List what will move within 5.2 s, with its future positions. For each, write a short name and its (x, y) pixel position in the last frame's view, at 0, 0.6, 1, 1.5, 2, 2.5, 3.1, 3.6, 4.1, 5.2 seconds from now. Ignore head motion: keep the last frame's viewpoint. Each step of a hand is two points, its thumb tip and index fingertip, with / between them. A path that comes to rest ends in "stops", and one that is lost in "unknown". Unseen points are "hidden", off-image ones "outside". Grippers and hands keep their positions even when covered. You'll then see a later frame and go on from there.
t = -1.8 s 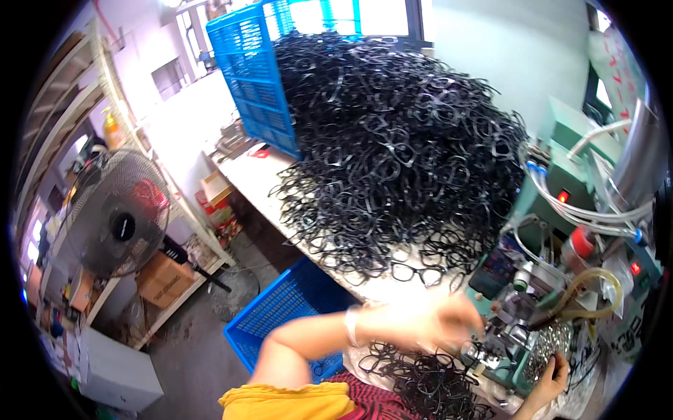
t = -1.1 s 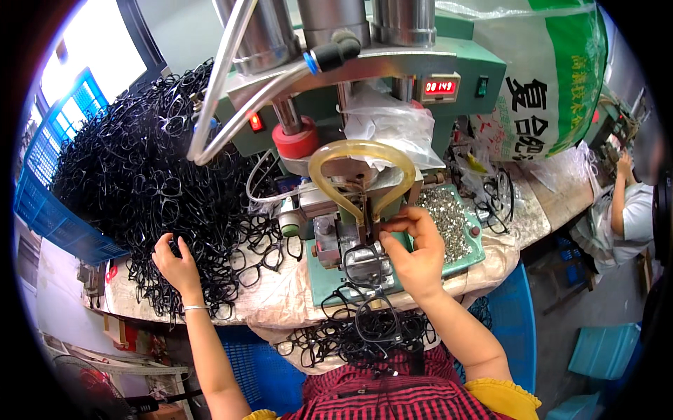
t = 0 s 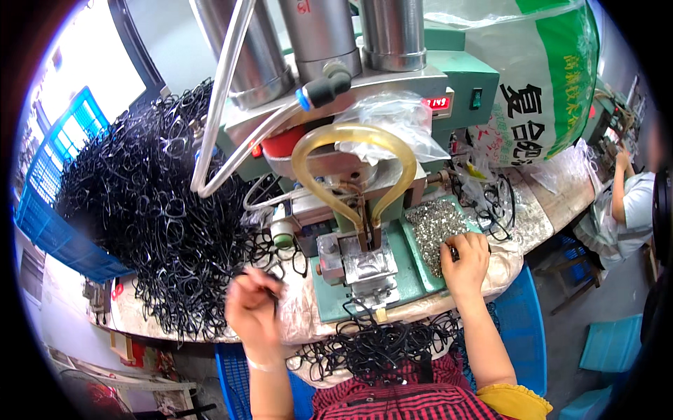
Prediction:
black eyeglass frame: (263, 289) (376, 305) (368, 311) (368, 311) (368, 311) (368, 311) hidden hidden hidden hidden
black eyeglass frame: hidden hidden hidden hidden (236, 193) (222, 301) (377, 306) (377, 309) (377, 309) hidden
left hand: (251, 277)/(259, 268) (372, 286)/(391, 298) (277, 298)/(274, 288) (255, 208)/(256, 206) (238, 192)/(241, 198) (246, 275)/(272, 267) (385, 292)/(397, 307) (291, 315)/(310, 320) (270, 244)/(252, 244) (259, 259)/(263, 239)
right hand: (450, 246)/(454, 245) (432, 248)/(432, 243) (474, 238)/(474, 232) (447, 241)/(447, 235) (414, 248)/(414, 241) (376, 257)/(387, 226) (442, 247)/(444, 239) (462, 238)/(461, 238) (444, 235)/(442, 230) (372, 255)/(386, 232)

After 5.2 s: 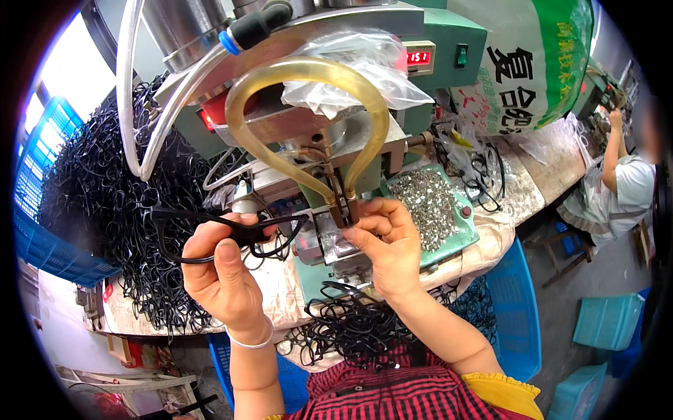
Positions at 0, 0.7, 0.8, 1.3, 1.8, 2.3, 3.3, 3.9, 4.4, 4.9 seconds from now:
black eyeglass frame: (229, 231) (363, 285) (361, 290) (359, 290) (359, 290) (359, 290) hidden hidden hidden hidden
black eyeglass frame: (242, 267) (242, 267) (242, 267) (242, 267) (242, 267) (241, 267) (364, 281) (366, 285) stops
left hand: (220, 246)/(223, 224) (365, 297)/(371, 290) (367, 297)/(371, 288) (308, 236)/(270, 216) (278, 237)/(252, 224) (238, 257)/(235, 256) (349, 303)/(361, 297) (353, 306)/(364, 294) (227, 228)/(227, 220) (247, 234)/(240, 220)
right hand: (349, 232)/(362, 205) (432, 219)/(435, 213) (429, 220)/(431, 216) (430, 211)/(433, 205) (448, 210)/(447, 203) (422, 198)/(422, 192) (433, 223)/(436, 212) (421, 209)/(416, 202) (421, 202)/(420, 195) (457, 242)/(454, 234)

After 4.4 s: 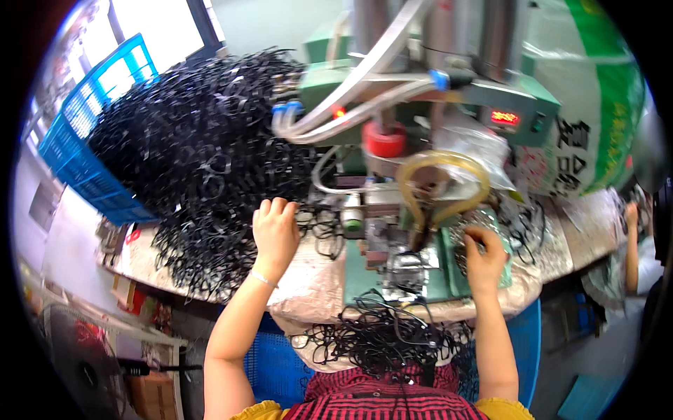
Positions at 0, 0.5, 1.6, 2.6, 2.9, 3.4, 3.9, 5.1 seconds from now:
black eyeglass frame: hidden (307, 226) (415, 289) (384, 294) (384, 294) (384, 294) (384, 294) hidden
left hand: (290, 217)/(292, 210) (306, 229)/(303, 214) (412, 304)/(419, 299) (342, 237)/(326, 216) (358, 234)/(340, 212) (373, 228)/(345, 208) (370, 228)/(343, 208) (301, 239)/(309, 228)
right hand: (470, 239)/(471, 233) (493, 280)/(493, 272) (468, 260)/(473, 243) (486, 246)/(485, 239) (484, 243)/(484, 236) (465, 254)/(465, 246) (425, 246)/(446, 216) (485, 257)/(487, 254)

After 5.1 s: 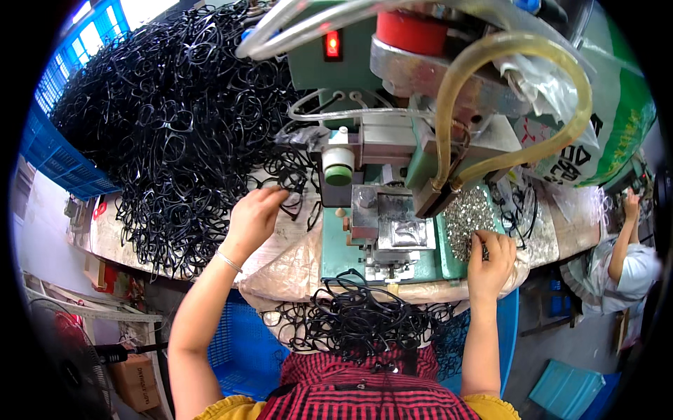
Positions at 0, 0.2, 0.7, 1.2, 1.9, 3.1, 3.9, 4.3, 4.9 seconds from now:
black eyeglass frame: hidden (259, 182) (286, 239) (410, 289) (404, 286) (404, 286) hidden hidden hidden
black eyeglass frame: (292, 193) (292, 193) (292, 193) (292, 193) (284, 214) (267, 235) (411, 289) (405, 288) (404, 283)
left hand: (273, 205)/(283, 192) (251, 185)/(251, 170) (347, 236)/(359, 232) (403, 297)/(420, 289) (282, 240)/(282, 232) (244, 216)/(278, 214) (419, 270)/(424, 283) (389, 292)/(399, 301) (288, 185)/(278, 176)
right hand: (479, 240)/(482, 236) (471, 241)/(472, 234) (413, 233)/(411, 227) (482, 231)/(485, 228) (471, 224)/(473, 216) (417, 224)/(441, 194) (476, 231)/(481, 227) (478, 228)/(479, 225) (462, 233)/(463, 225)

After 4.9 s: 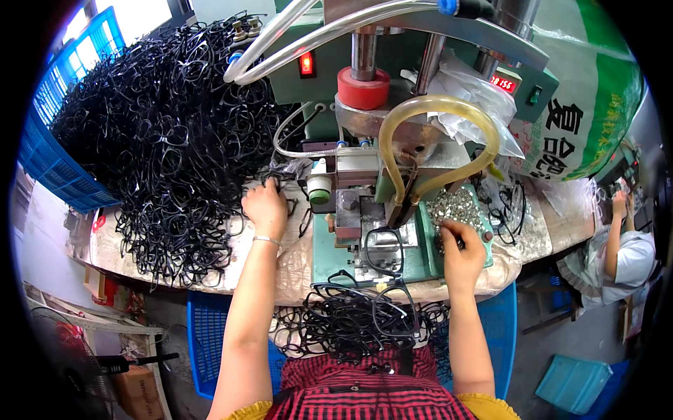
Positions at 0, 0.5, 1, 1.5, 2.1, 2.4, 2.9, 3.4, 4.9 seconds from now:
black eyeglass frame: (276, 184) (259, 192) (270, 205) (393, 281) (390, 282) (390, 282) (390, 282) (390, 282) hidden
black eyeglass frame: hidden hidden hidden (276, 205) (276, 205) (276, 205) (256, 212) (249, 234) (385, 272)
left hand: (280, 195)/(269, 187) (255, 198)/(253, 191) (271, 190)/(294, 170) (391, 290)/(409, 280) (369, 312)/(345, 269) (286, 277)/(285, 270) (253, 230)/(252, 224) (229, 218)/(232, 232) (416, 323)/(395, 317)
right hand: (447, 231)/(448, 223) (427, 221)/(434, 205) (394, 226)/(415, 189) (455, 236)/(460, 231) (481, 230)/(480, 223) (453, 215)/(452, 209) (475, 259)/(476, 253) (400, 219)/(416, 195) (452, 236)/(459, 224)

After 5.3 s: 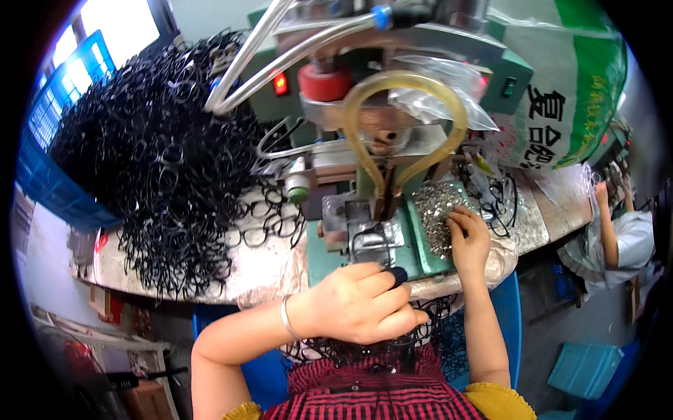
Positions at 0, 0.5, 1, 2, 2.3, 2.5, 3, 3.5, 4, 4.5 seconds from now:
black eyeglass frame: hidden hidden hidden (235, 244) (266, 164) (270, 168) (380, 280) stops
black eyeglass frame: hidden hidden hidden (271, 224) (271, 224) (271, 224) (271, 224) (271, 224) (260, 223) (243, 227)
left hand: (415, 315)/(391, 310) (256, 177)/(256, 172) (254, 166)/(252, 168) (240, 228)/(243, 231) (295, 196)/(285, 177) (275, 174)/(276, 160) (376, 292)/(391, 284) (355, 334)/(350, 315) (272, 248)/(267, 225) (234, 214)/(240, 220)
right hand: (453, 223)/(453, 219) (270, 369)/(246, 354) (315, 402)/(297, 392) (381, 225)/(400, 195) (384, 223)/(403, 196) (382, 223)/(402, 195) (440, 231)/(446, 216) (477, 219)/(472, 214) (447, 210)/(449, 202) (444, 249)/(444, 240)

